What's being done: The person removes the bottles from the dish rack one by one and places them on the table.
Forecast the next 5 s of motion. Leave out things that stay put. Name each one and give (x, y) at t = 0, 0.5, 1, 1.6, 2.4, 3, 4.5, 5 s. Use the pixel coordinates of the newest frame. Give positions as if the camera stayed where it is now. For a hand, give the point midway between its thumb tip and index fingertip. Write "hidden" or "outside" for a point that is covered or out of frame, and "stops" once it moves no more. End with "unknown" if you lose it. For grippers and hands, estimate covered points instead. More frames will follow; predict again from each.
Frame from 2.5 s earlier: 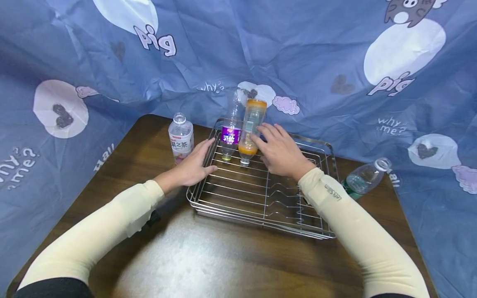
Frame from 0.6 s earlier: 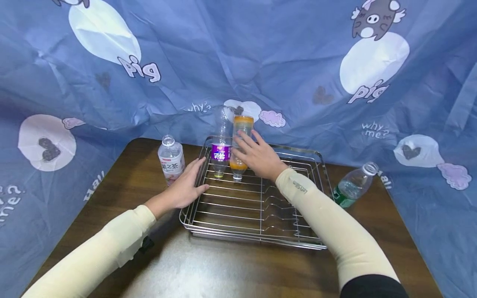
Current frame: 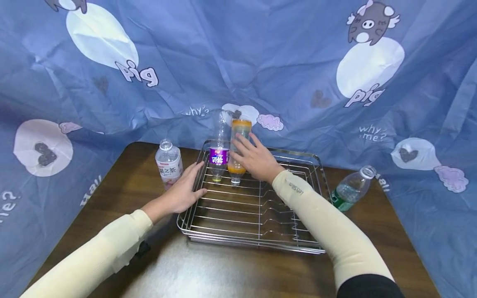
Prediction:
plastic bottle with orange label: (238, 151) (238, 151) (239, 152) (240, 152) (243, 152) (247, 152) (255, 154) (258, 147)
right hand: (238, 158) (237, 158) (236, 159) (237, 158) (238, 158) (241, 159) (247, 160) (250, 152)

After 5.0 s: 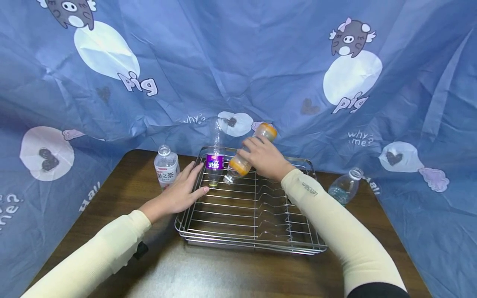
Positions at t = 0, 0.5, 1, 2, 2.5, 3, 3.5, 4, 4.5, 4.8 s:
plastic bottle with orange label: (252, 151) (259, 152) (258, 155) (255, 159) (254, 161) (251, 162) (249, 162) (247, 162) (242, 163) (242, 164)
left hand: (205, 173) (209, 172) (209, 173) (210, 174) (212, 173) (215, 173) (215, 172) (218, 171) (220, 170) (221, 168)
right hand: (245, 157) (253, 157) (253, 159) (251, 162) (249, 162) (251, 159) (248, 159) (245, 161) (239, 164) (239, 164)

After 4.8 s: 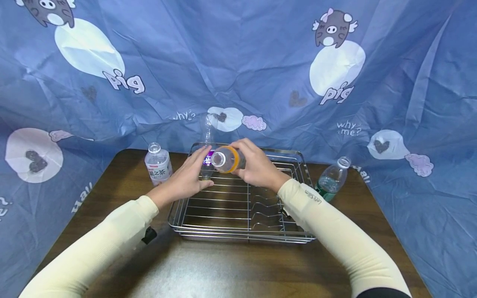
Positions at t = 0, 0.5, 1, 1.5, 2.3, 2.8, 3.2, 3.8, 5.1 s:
left hand: (212, 164) (214, 162) (216, 162) (216, 162) (220, 162) (221, 162) (223, 162) (225, 162) (227, 169)

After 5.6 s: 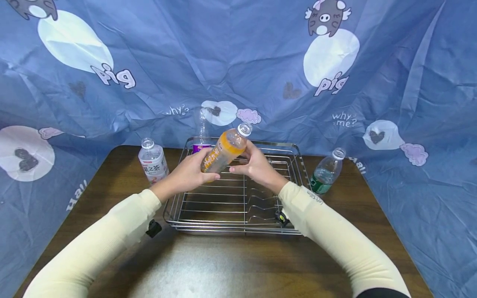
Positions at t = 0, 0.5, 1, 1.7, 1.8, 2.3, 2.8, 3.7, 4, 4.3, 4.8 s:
plastic bottle with orange label: (226, 150) (219, 147) (213, 145) (201, 143) (198, 143) (188, 143) (175, 146) (158, 157) (152, 158) (150, 159) (149, 166)
left hand: (217, 162) (214, 160) (210, 157) (201, 155) (199, 155) (189, 155) (180, 160) (166, 170) (161, 171) (159, 172) (157, 178)

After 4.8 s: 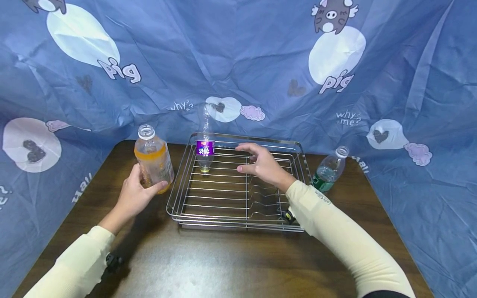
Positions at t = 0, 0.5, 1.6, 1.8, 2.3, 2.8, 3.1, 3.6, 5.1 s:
plastic bottle with orange label: (154, 161) (151, 168) (152, 178) stops
left hand: (161, 173) (161, 179) (161, 185) (161, 185) (161, 187) (161, 186) (161, 186) (156, 183) (149, 158)

